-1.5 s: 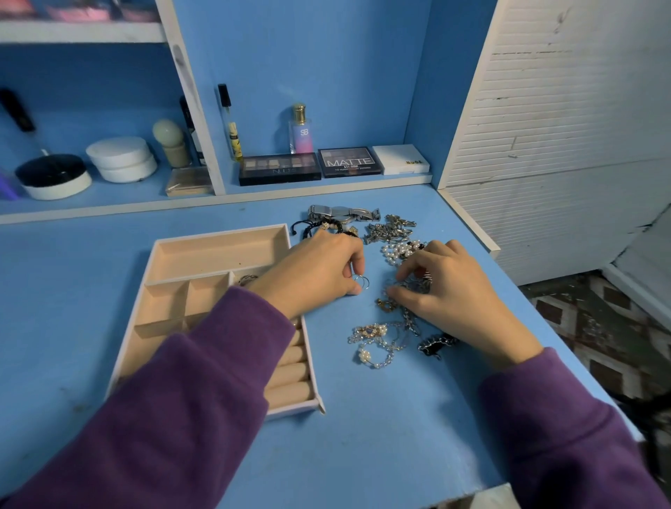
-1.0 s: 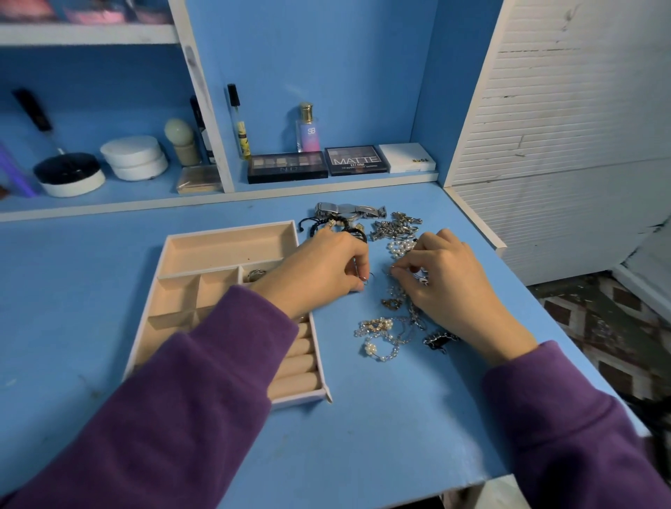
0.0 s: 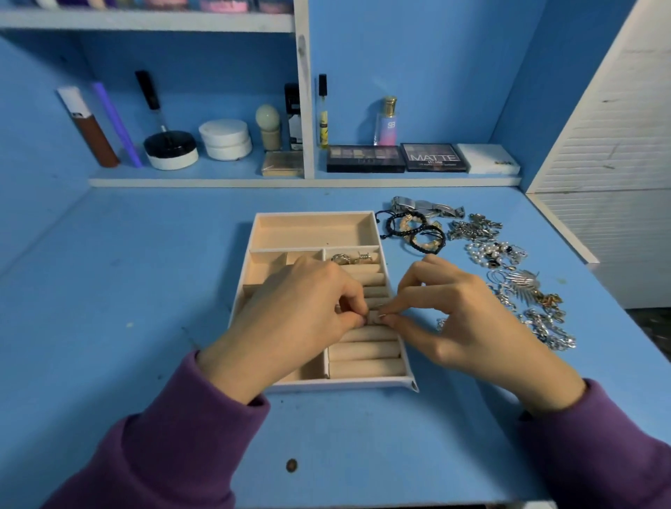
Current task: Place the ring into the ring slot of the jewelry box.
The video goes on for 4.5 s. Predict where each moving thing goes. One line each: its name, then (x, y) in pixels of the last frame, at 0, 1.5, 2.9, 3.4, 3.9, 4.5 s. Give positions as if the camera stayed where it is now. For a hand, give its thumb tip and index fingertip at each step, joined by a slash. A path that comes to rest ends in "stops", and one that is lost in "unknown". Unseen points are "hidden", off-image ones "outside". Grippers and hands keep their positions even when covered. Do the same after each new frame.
thin silver ring: (365, 317) (363, 322) hidden hidden hidden (351, 319)
thin silver ring: (380, 316) (379, 319) hidden hidden hidden (360, 319)
thin silver ring: hidden hidden (451, 274) (438, 271) (437, 269) (365, 303)
thin silver ring: hidden hidden hidden (467, 276) (463, 279) (416, 290)
left hand: (373, 315)/(377, 316) (367, 318)/(376, 318) (452, 281)/(453, 268) (442, 278)/(442, 269) (441, 274)/(444, 270) (371, 305)/(372, 307)
right hand: (385, 316)/(383, 319) (384, 319)/(378, 322) (540, 272)/(501, 276) (470, 266)/(471, 265) (456, 273)/(461, 269) (416, 295)/(424, 299)

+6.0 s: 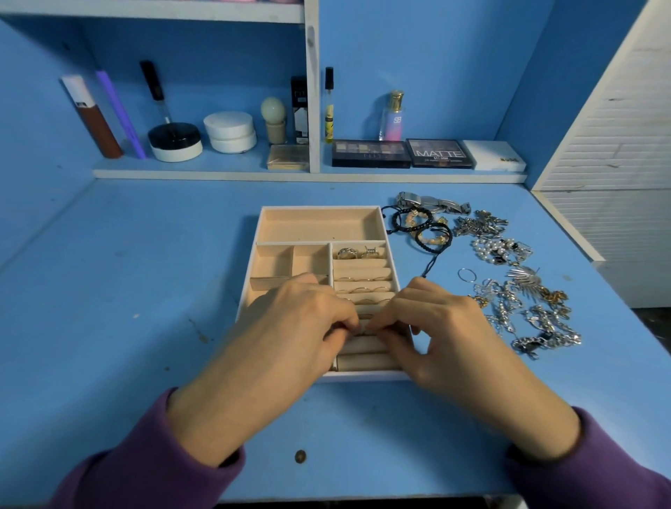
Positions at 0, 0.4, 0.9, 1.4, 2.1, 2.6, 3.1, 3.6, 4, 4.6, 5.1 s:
thin silver ring: (353, 331) (353, 331) (380, 331) stops
thin silver ring: (366, 331) (366, 331) (395, 332) stops
thin silver ring: (467, 275) (467, 275) (467, 275) hidden hidden (465, 273) (453, 268) (444, 266) (429, 275) (378, 320) (382, 335)
left hand: (354, 324)/(370, 331) (354, 318)/(370, 320) (424, 278)/(430, 269) (480, 273)/(482, 255) (477, 281)/(474, 265) (473, 280)/(473, 266) (453, 279)/(460, 267) (447, 273)/(453, 260) (442, 266)/(441, 264) (377, 322)/(379, 325) (384, 345)/(382, 348)
right hand: (387, 333)/(371, 335) (390, 333)/(371, 339) (505, 257)/(466, 256) (551, 273)/(507, 274) (530, 283)/(495, 289) (527, 280)/(475, 262) (462, 271)/(466, 263) (452, 279)/(460, 273) (457, 276)/(452, 258) (383, 320)/(381, 316) (393, 330)/(383, 331)

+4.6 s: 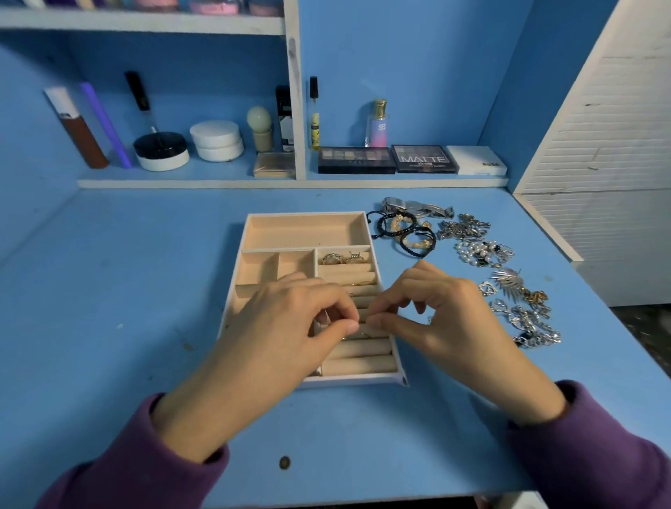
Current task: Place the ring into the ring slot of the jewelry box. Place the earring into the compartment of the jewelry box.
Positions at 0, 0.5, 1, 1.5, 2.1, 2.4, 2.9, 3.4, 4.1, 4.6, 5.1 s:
thin silver ring: (362, 323) (365, 338) (355, 352) (355, 352) (351, 354) (350, 353) (353, 353) (359, 353) stops
small silver earring: (485, 289) (485, 289) (485, 289) (485, 289) (485, 289) (485, 289) (485, 289) hidden hidden (465, 289) (468, 290)
left hand: (360, 325)/(362, 329) (366, 348)/(365, 352) (371, 331)/(376, 327) (367, 327)/(364, 326) (340, 327)/(345, 326) (346, 323)/(345, 326) (344, 323)/(344, 326) (392, 299)/(391, 295) (479, 290)/(474, 277) (454, 293)/(465, 284) (468, 293)/(465, 287)
right hand: (366, 323)/(364, 319) (377, 333)/(367, 334) (382, 337)/(367, 338) (383, 334)/(377, 339) (358, 349)/(354, 351) (362, 350)/(357, 347) (364, 353)/(359, 354) (444, 277)/(433, 275) (514, 279)/(486, 264) (486, 291)/(465, 279) (484, 283)/(484, 283)

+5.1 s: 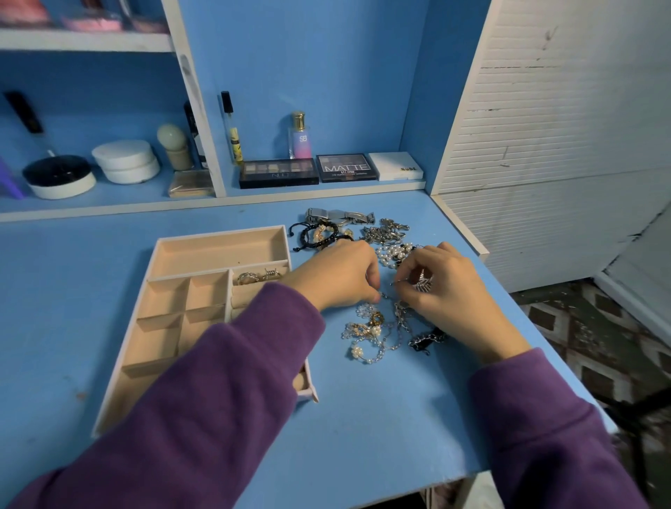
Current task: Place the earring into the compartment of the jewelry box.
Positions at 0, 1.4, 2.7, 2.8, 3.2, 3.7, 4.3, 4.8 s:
small silver earring: (381, 295) (169, 305) stops
small silver earring: (395, 288) (171, 279) (175, 304) stops
pearl flower hoop earring: (365, 352) hidden hidden hidden (355, 334) (337, 323) (202, 273) (201, 292)
pearl flower hoop earring: (384, 336) hidden hidden hidden hidden (374, 322) (325, 294) (284, 281)
left hand: (385, 296)/(382, 291) (128, 284)/(168, 273) (368, 337)/(383, 329) (375, 336)/(387, 331) (367, 331)/(366, 330) (342, 310)/(347, 305) (213, 265)/(220, 251) (216, 284)/(224, 272)
right hand: (398, 285)/(397, 285) (177, 266)/(165, 271) (405, 302)/(373, 301) (406, 300)/(373, 297) (394, 317)/(377, 316) (377, 345)/(381, 347) (340, 291)/(336, 296) (296, 275)/(292, 277)

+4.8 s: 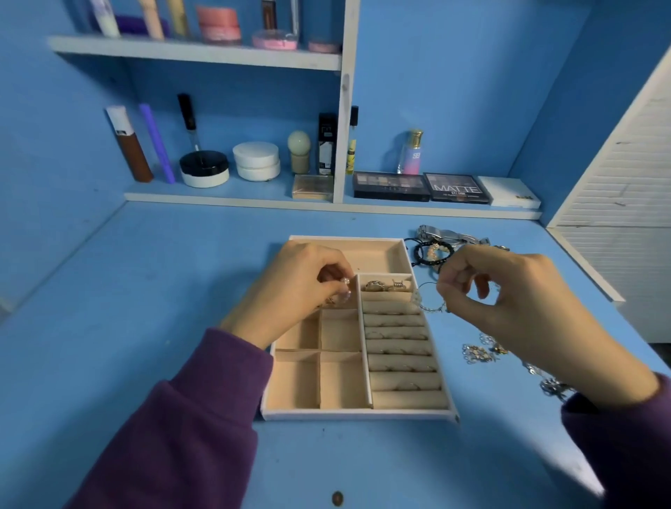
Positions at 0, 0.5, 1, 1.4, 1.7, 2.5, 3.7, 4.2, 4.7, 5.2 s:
pearl flower hoop earring: (429, 297) (352, 283) (340, 291) (348, 297) stops
gold cluster earring: (503, 349) (503, 349) (503, 349) (503, 349) (503, 349) (490, 341) (320, 302) (296, 338) stops
gold cluster earring: (477, 354) (477, 354) (477, 354) (477, 354) (477, 354) (501, 344) (382, 286) (307, 308) (306, 338) (306, 338)
left hand: (349, 288)/(356, 277) (325, 256)/(337, 250) (321, 247)/(332, 239) (326, 246)/(337, 240) (411, 280)/(423, 274) (498, 344)/(496, 341) (322, 303)/(324, 298) (294, 302)/(303, 299) (264, 289)/(295, 282) (446, 302)/(472, 293)
right hand: (444, 294)/(445, 296) (362, 263)/(359, 267) (336, 275)/(332, 283) (354, 268)/(348, 269) (465, 287)/(457, 287) (495, 347)/(488, 320) (379, 295)/(366, 280) (314, 318)/(290, 302) (317, 320)/(286, 308) (503, 302)/(485, 294)

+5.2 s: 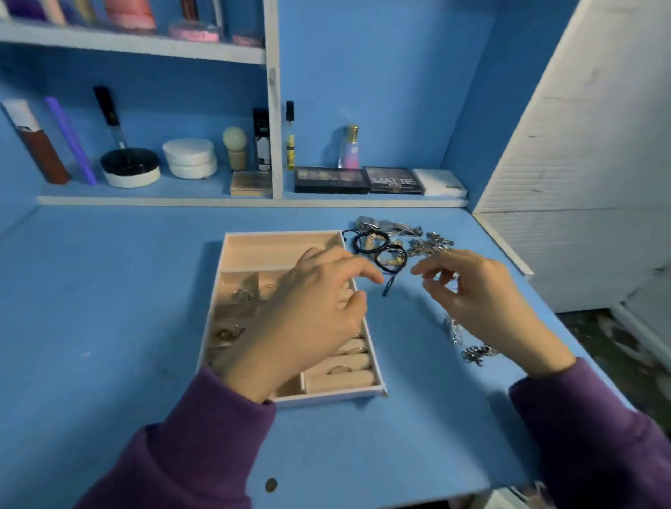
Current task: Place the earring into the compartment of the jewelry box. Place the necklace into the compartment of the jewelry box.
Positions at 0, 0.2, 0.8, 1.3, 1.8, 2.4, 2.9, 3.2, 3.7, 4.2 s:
silver fan-shaped earring: (459, 289) (462, 288) (469, 285) (479, 265) (472, 268) (349, 282) (281, 311) (266, 327) (269, 328) hidden
silver fan-shaped earring: (469, 298) (469, 298) (469, 298) (472, 299) (443, 283) (276, 319) (263, 332) (263, 332) (263, 332) hidden
left hand: (368, 285)/(391, 275) (435, 299)/(449, 291) (455, 288)/(456, 284) (474, 289)/(469, 278) (439, 267)/(440, 275) (278, 309)/(282, 308) (264, 300)/(276, 296) (238, 287)/(265, 284) (238, 287)/(266, 287) (326, 293)/(343, 298)
right hand: (427, 282)/(410, 276) (468, 280)/(461, 264) (477, 276)/(472, 279) (491, 256)/(485, 259) (480, 259)/(476, 260) (356, 275)/(352, 271) (289, 297)/(291, 297) (281, 320)/(285, 319) (283, 322)/(290, 318) (398, 295)/(395, 301)

